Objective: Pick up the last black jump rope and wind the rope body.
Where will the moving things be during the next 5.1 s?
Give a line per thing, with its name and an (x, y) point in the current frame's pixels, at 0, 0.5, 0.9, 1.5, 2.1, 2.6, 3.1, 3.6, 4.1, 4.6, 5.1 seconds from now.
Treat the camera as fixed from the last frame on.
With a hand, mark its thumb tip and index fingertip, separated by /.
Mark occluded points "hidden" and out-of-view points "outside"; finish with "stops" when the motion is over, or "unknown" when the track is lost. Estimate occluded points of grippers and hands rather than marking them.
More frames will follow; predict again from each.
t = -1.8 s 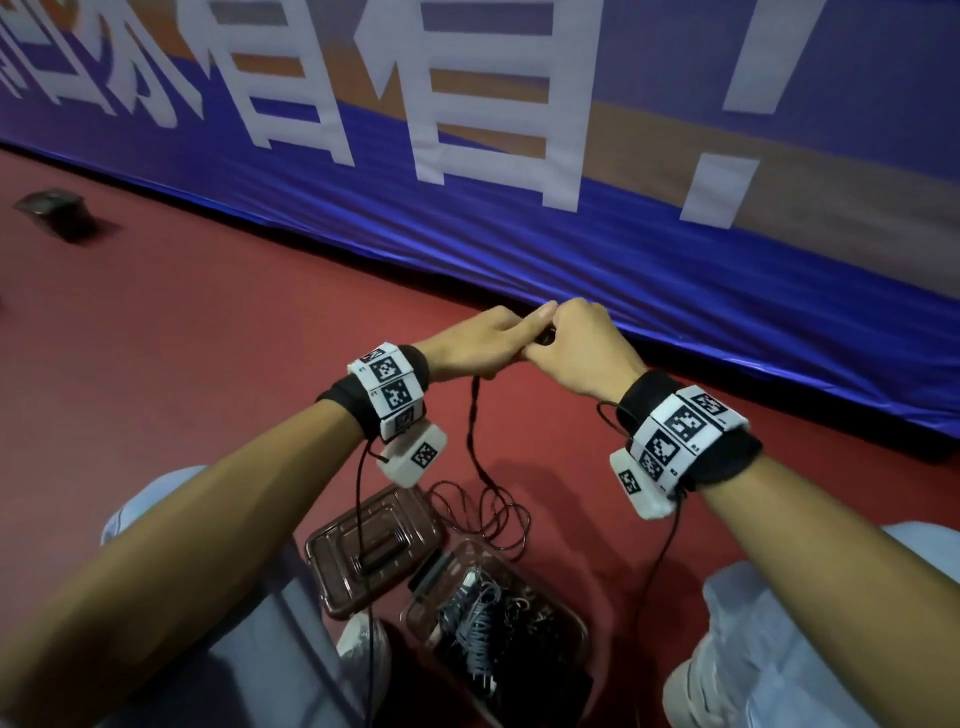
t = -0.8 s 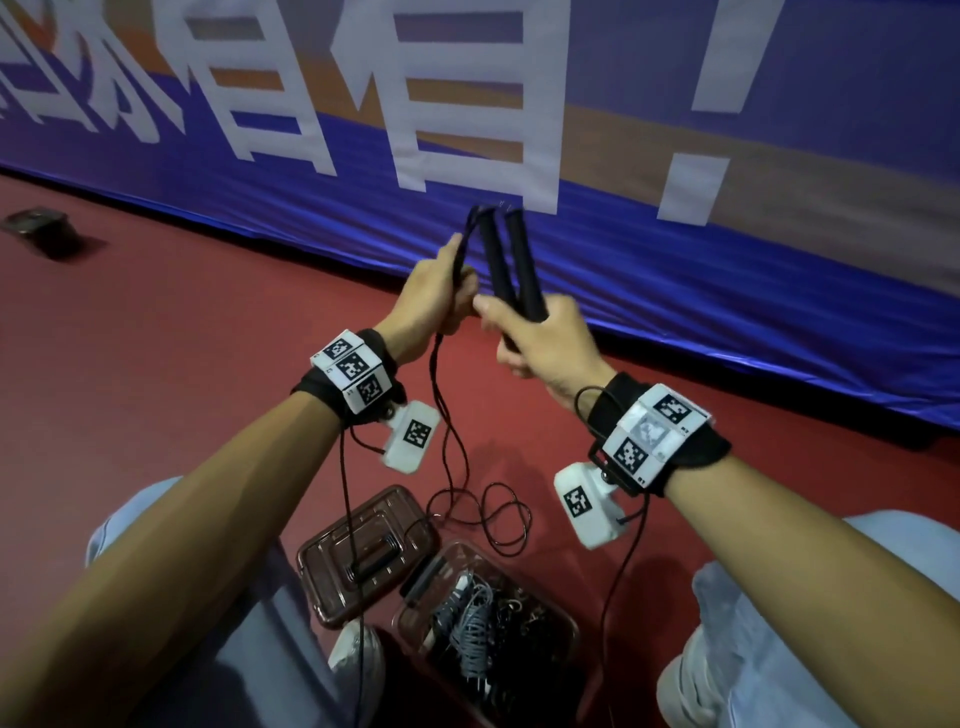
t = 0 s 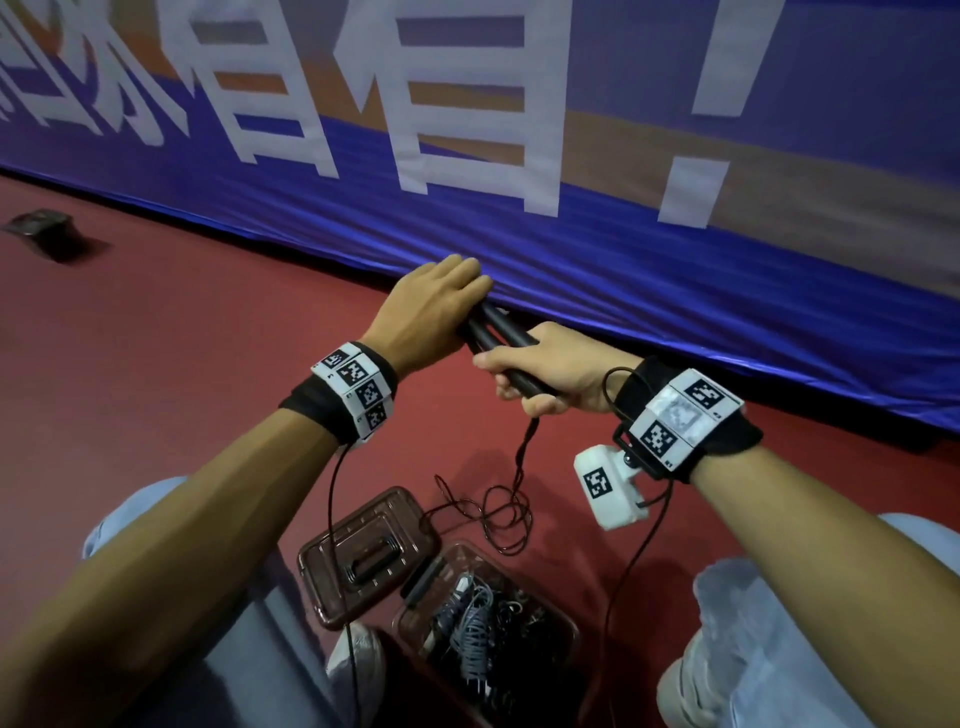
black jump rope: (495, 333) (456, 293) (481, 372) (466, 301) (494, 400) (456, 335) (450, 316) (481, 394) (461, 372) (462, 309) (478, 375)
left hand: (466, 312)/(476, 300) (432, 289)/(414, 301) (458, 367)/(443, 369) (453, 311)/(436, 321) (471, 389)/(459, 389) (457, 329)/(435, 337) (448, 338)/(430, 339) (462, 388)/(451, 388) (469, 322)/(438, 342) (467, 332)/(445, 341) (455, 387)/(448, 380)
right hand: (475, 360)/(501, 374) (509, 276)/(484, 327) (510, 341)/(529, 351) (468, 323)/(480, 367) (485, 379)/(539, 362) (471, 335)/(475, 355) (462, 337)/(460, 366) (475, 360)/(503, 383) (470, 348)/(457, 401) (476, 333)/(471, 351) (491, 394)/(507, 408)

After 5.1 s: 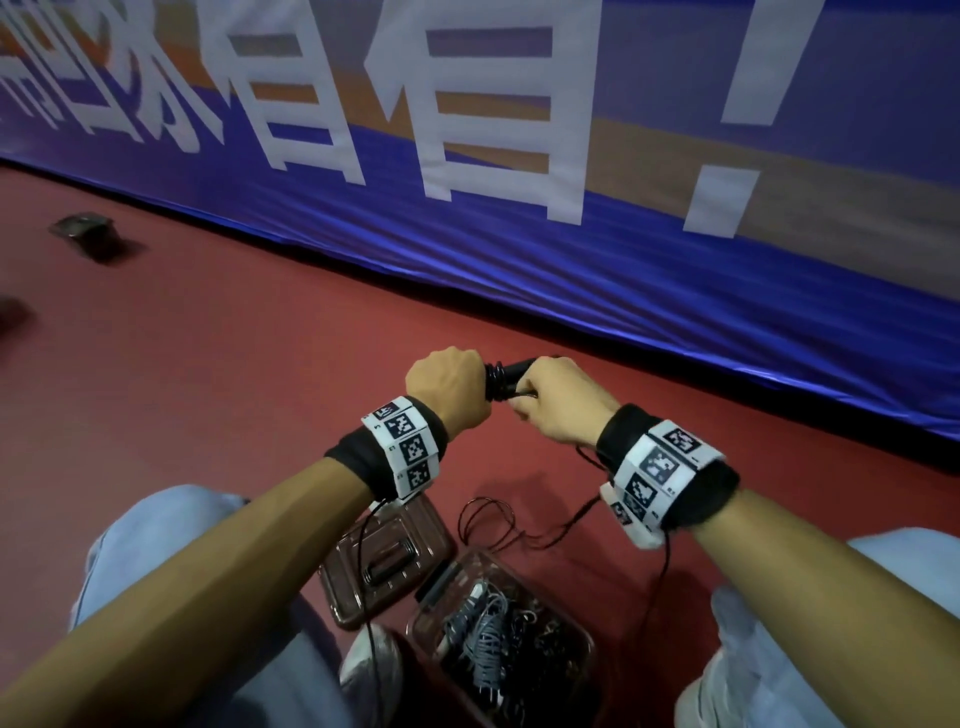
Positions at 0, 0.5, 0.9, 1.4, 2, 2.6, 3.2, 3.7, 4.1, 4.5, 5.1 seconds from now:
black jump rope: (499, 381) (500, 411) (506, 424) (500, 339) (500, 379) (494, 398) (492, 351) (500, 353) (510, 397) (505, 402) (506, 373)
left hand: (476, 393)/(470, 385) (475, 389)/(467, 393) (476, 407)/(472, 405) (492, 355)/(467, 367) (477, 384)/(474, 380) (468, 373)/(457, 376) (475, 349)/(457, 361) (480, 368)/(470, 362) (478, 391)/(476, 387) (473, 379)/(464, 380) (501, 340)/(481, 361)
right hand: (512, 401)/(528, 415) (486, 436)/(517, 422) (480, 447)/(535, 437) (525, 309)/(512, 358) (516, 366)/(520, 403) (510, 409)/(504, 391) (510, 338)/(496, 377) (515, 378)/(505, 381) (511, 424)/(552, 403) (505, 434)/(522, 415) (532, 340)/(488, 401)

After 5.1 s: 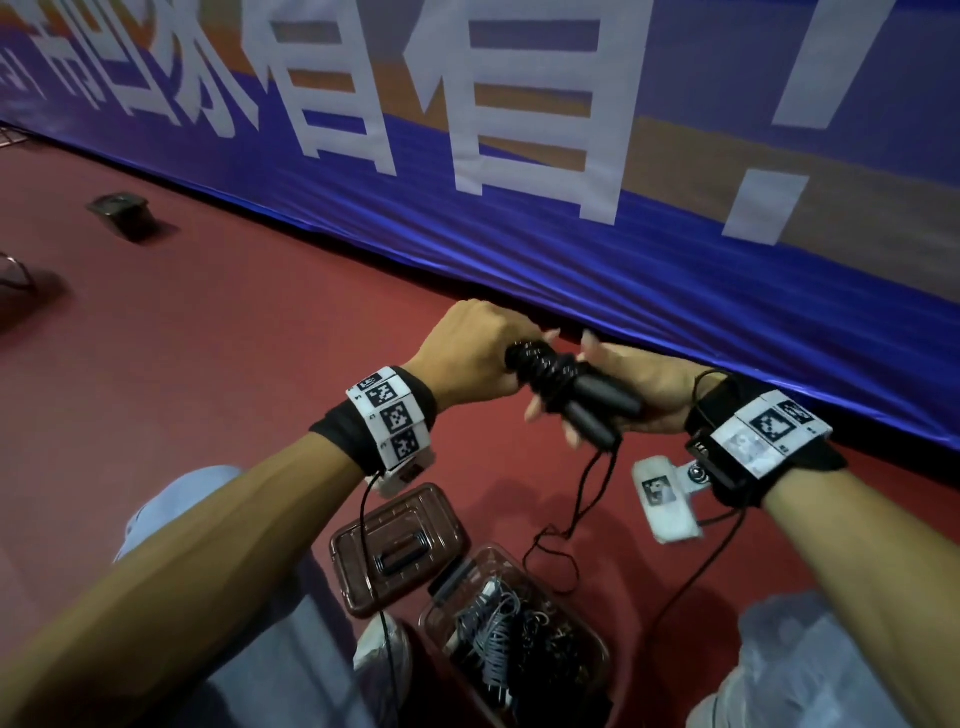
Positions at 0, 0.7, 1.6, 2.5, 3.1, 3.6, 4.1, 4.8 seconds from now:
black jump rope: (546, 372) (547, 376) (531, 386) (541, 364) (557, 377) (533, 318) (572, 462) (525, 277)
left hand: (540, 338)/(519, 358) (517, 390)/(509, 380) (538, 354)/(515, 364) (511, 382)/(503, 371) (532, 379)/(508, 384) (525, 367)/(512, 367) (536, 447)/(529, 439) (528, 316)/(495, 329)
right hand: (581, 340)/(526, 400) (565, 379)/(577, 394) (543, 396)/(552, 432) (574, 355)/(571, 375) (583, 327)/(607, 345) (581, 328)/(579, 358) (534, 458)/(552, 437) (529, 321)/(553, 373)

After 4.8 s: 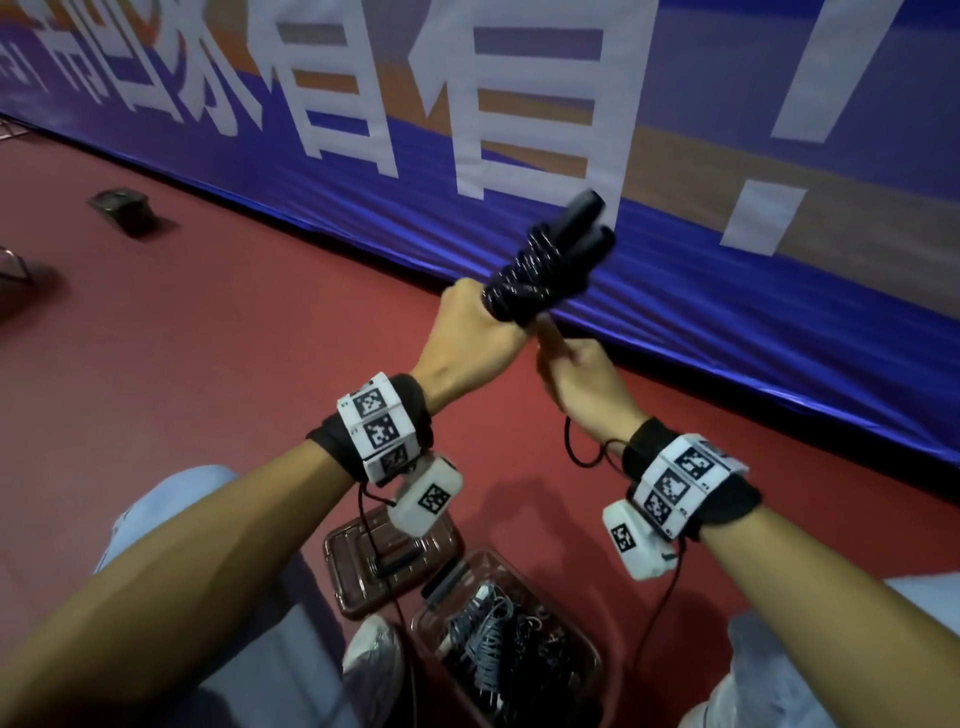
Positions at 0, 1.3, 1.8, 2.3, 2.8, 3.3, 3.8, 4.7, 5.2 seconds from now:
black jump rope: (525, 282) (573, 393) (571, 378) (583, 382) (583, 389) (592, 397) (577, 400) (543, 392) (555, 399)
left hand: (527, 321)/(494, 333) (529, 389)/(520, 395) (515, 374)/(515, 379) (557, 367)/(555, 359) (531, 379)/(533, 378) (583, 379)/(573, 366) (570, 345)/(553, 375) (544, 333)/(520, 365) (543, 349)/(524, 371)
right hand: (528, 326)/(551, 378) (579, 328)/(583, 359) (569, 324)/(591, 357) (570, 307)/(569, 329) (591, 318)/(585, 356) (596, 321)/(590, 353) (585, 329)/(586, 351) (543, 334)/(554, 381) (539, 358)/(556, 388)

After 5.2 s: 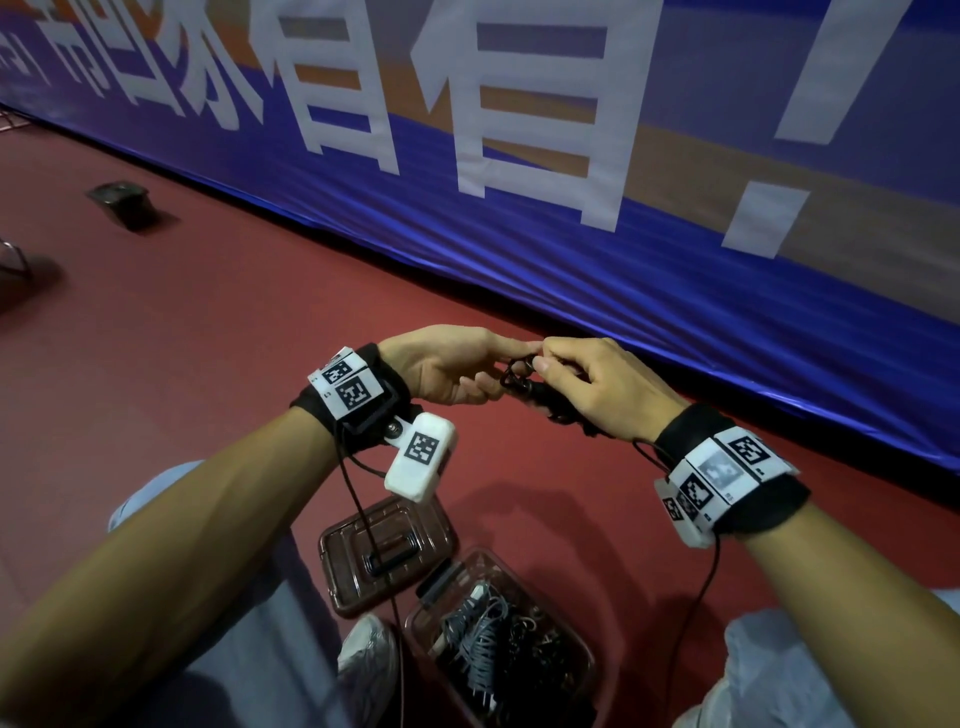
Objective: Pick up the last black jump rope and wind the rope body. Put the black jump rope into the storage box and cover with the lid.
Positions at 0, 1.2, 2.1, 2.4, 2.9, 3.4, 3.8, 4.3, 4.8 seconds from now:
black jump rope: (552, 399) (547, 411) (572, 379) (582, 376) (555, 402) (532, 460) (496, 569) (458, 642) (458, 624)
translucent brown box lid: (387, 552) (387, 552) (387, 552) (387, 552) (387, 552) (387, 552) (387, 552) (387, 552) (383, 524)
left hand: (540, 349)/(521, 371) (527, 369)/(516, 377) (566, 310)/(560, 314) (574, 336)/(540, 324) (492, 333)/(470, 321) (485, 363)/(482, 356) (496, 500)/(502, 479) (387, 557)/(390, 541) (369, 582)/(363, 582)
right hand: (536, 358)/(553, 389) (529, 369)/(549, 397) (582, 291)/(573, 304) (584, 284)/(579, 323) (531, 394)/(556, 407) (498, 468)/(512, 452) (467, 595)/(474, 592) (443, 605)/(450, 616) (456, 590)/(477, 594)

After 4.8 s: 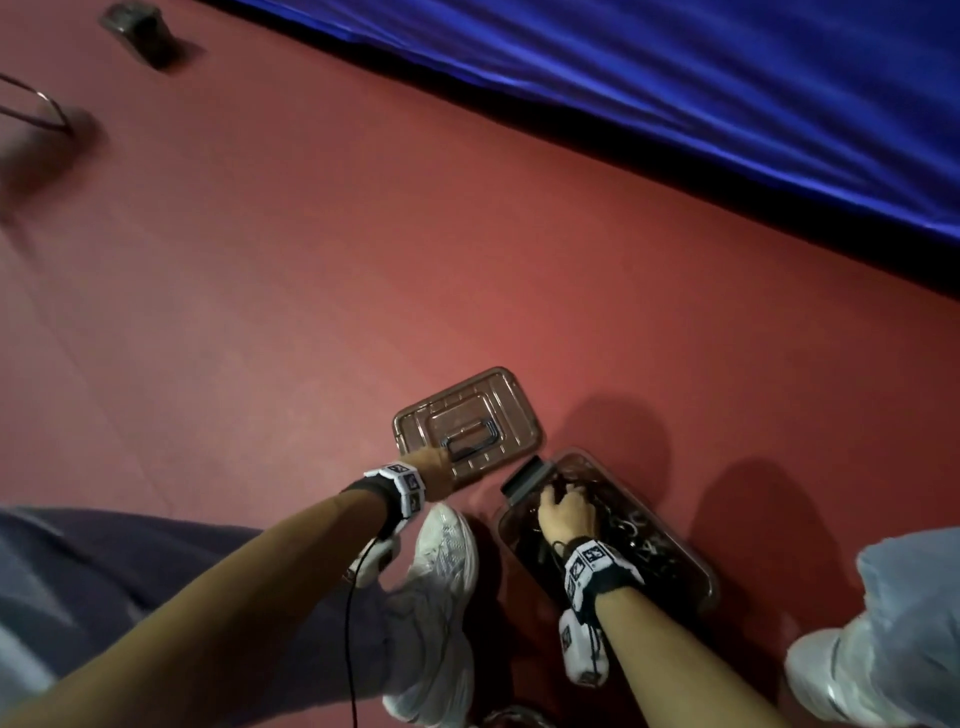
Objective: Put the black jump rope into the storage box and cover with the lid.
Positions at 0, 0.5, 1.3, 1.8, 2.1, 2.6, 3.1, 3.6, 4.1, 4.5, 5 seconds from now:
translucent brown box lid: (466, 428) (451, 429) (460, 422) (465, 394) (528, 460) (615, 606) (611, 598) (608, 597) (602, 590) (604, 590) (636, 582)
translucent brown storage box: (607, 548) (607, 548) (607, 548) (607, 548) (607, 548) (607, 548) (607, 548) (607, 548) (607, 548) (597, 572) (619, 565)
left hand: (449, 477)/(442, 474) (442, 463)/(435, 475) (415, 441)/(415, 461) (415, 420)/(412, 424) (465, 422)/(470, 419) (542, 496)/(533, 469) (528, 490)/(518, 477) (521, 498)/(509, 498) (516, 499)/(502, 481) (521, 502)/(498, 480) (536, 509)/(520, 499)
right hand: (546, 490)/(569, 494) (524, 444)/(528, 464) (514, 404)/(527, 413) (534, 389)/(555, 405) (602, 403)/(608, 411) (644, 538)/(660, 507) (631, 521)/(648, 491) (625, 523)/(636, 516) (634, 524)/(646, 501) (634, 534)/(686, 560) (654, 504)/(713, 535)

